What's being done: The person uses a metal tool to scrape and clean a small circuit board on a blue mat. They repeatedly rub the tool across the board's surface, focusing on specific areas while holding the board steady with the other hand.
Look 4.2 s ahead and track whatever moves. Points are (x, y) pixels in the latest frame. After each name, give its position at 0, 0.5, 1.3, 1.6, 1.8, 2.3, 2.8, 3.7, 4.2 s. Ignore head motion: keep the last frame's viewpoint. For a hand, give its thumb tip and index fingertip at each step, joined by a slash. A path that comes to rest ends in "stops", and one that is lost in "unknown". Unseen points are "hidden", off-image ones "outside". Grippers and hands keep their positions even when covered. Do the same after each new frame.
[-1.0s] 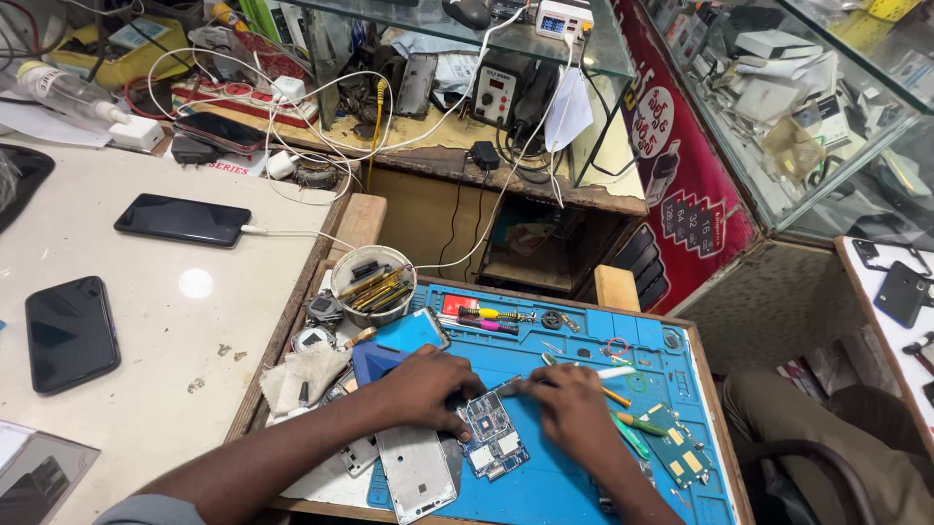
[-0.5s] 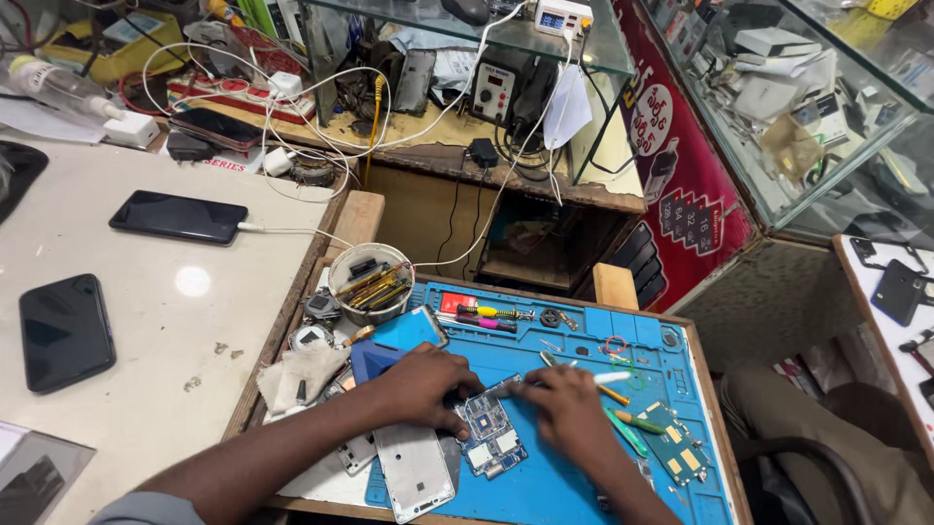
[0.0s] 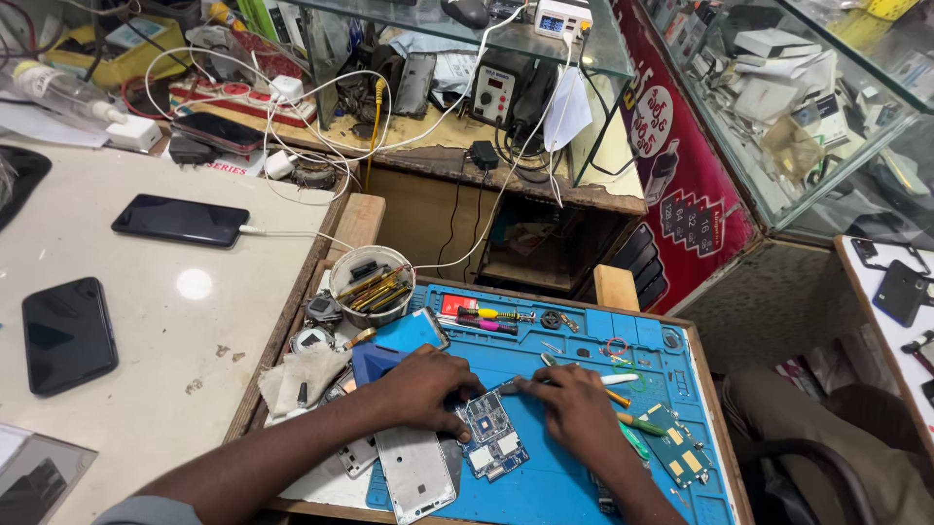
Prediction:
white-handled metal scraping tool: (604, 379) (587, 396) hidden hidden hidden hidden (559, 415) (556, 416) (586, 495)
right hand: (543, 408)/(513, 385) (526, 421)/(498, 399) (541, 419)/(512, 378) (533, 421)/(507, 386) (541, 419)/(512, 388) (549, 417)/(517, 378) (538, 419)/(524, 384) (534, 420)/(520, 387) (528, 429)/(507, 395)

